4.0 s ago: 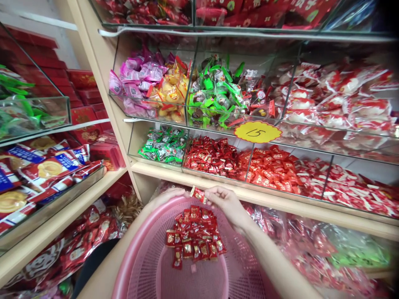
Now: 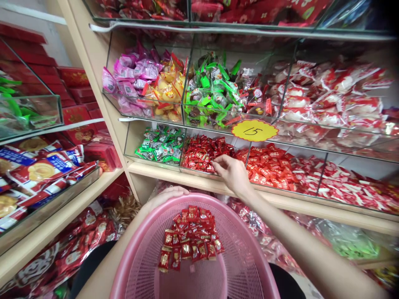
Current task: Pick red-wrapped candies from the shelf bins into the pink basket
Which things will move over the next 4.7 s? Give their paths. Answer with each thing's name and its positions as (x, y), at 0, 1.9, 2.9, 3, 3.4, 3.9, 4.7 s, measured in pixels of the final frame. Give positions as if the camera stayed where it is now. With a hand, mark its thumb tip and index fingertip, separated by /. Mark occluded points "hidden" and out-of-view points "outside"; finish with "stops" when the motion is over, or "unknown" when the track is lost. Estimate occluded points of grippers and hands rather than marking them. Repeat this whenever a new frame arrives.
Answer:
pink plastic basket: hidden (190, 259) (191, 256) (191, 257) (190, 260) (191, 266) (192, 274)
red-wrapped candy: hidden (189, 192) (186, 198) (185, 198) (185, 201) (185, 204) (210, 258)
right hand: (213, 165)/(211, 167) (198, 194)/(192, 186) (188, 205)/(189, 210) (188, 203)/(189, 210) (188, 206)/(190, 213) (186, 208)/(188, 215) (214, 260)/(216, 261)

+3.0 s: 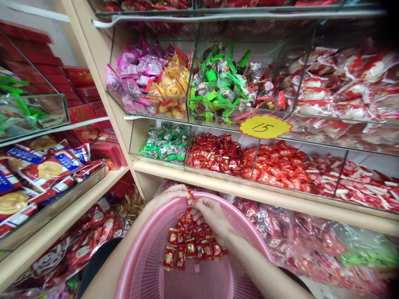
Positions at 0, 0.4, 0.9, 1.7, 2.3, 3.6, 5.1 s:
pink plastic basket: (196, 257) (195, 260) (196, 267) (197, 275) (196, 267) (198, 264) (196, 268)
red-wrapped candy: (190, 198) (190, 200) (189, 203) (216, 259) (215, 256) hidden hidden
red-wrapped candy: hidden hidden hidden hidden hidden (206, 194) (189, 207)
right hand: (192, 203)/(194, 210) (193, 205)/(195, 212) (190, 208)/(193, 215) (220, 261)/(222, 262) (214, 257)/(217, 272) (217, 190)/(216, 195) (191, 213)/(194, 219)

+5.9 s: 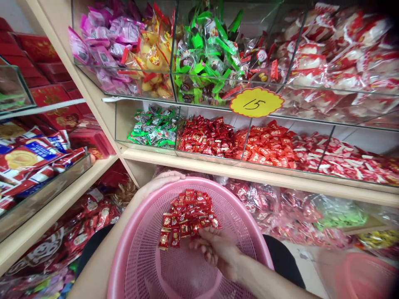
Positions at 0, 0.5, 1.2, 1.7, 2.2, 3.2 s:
pink plastic basket: (190, 246) (192, 241) (195, 235) (193, 229) (191, 234) (190, 239)
red-wrapped candy: hidden hidden hidden hidden (196, 165) (181, 188)
right hand: (198, 228)/(201, 233) (203, 233)/(203, 241) (213, 172)/(210, 176) (202, 152)/(210, 144) (201, 166)/(197, 174) (182, 191)/(185, 201)

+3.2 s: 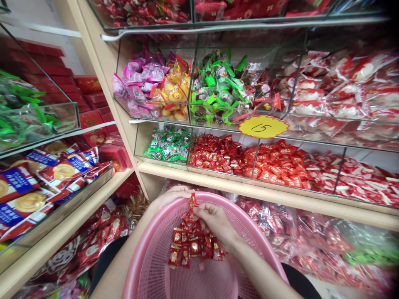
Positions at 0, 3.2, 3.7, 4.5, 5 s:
red-wrapped candy: hidden hidden (204, 198) (198, 202) (199, 211)
left hand: (192, 197)/(190, 197) (194, 187)/(198, 188) (195, 193)/(197, 194) (194, 197)/(195, 196) (195, 196)/(201, 191)
right hand: (195, 206)/(196, 216) (226, 164)/(226, 159) (206, 202)/(207, 200) (207, 202)/(201, 208) (200, 218)/(201, 214)

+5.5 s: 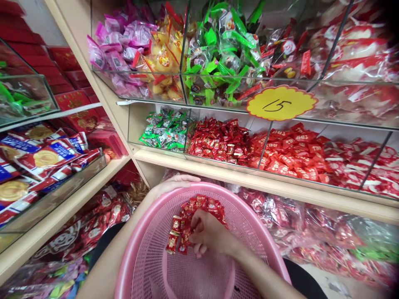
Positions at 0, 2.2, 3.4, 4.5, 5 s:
red-wrapped candy: hidden (223, 151) (179, 208) hidden hidden
right hand: (189, 240)/(193, 227) (226, 158)/(226, 154) (178, 216)/(175, 213) (237, 148)/(234, 148) (243, 145)/(240, 147)

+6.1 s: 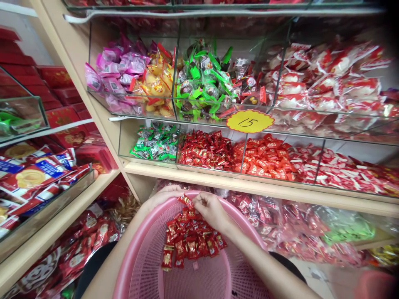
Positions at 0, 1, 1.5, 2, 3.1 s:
pink plastic basket: (195, 257) (194, 263) (194, 266) hidden (195, 263)
red-wrapped candy: (186, 201) (219, 224) hidden hidden hidden
right hand: (194, 201)/(198, 209) (216, 226)/(219, 224) (189, 241)/(193, 239) (207, 188)/(212, 189) (184, 237)/(190, 237)

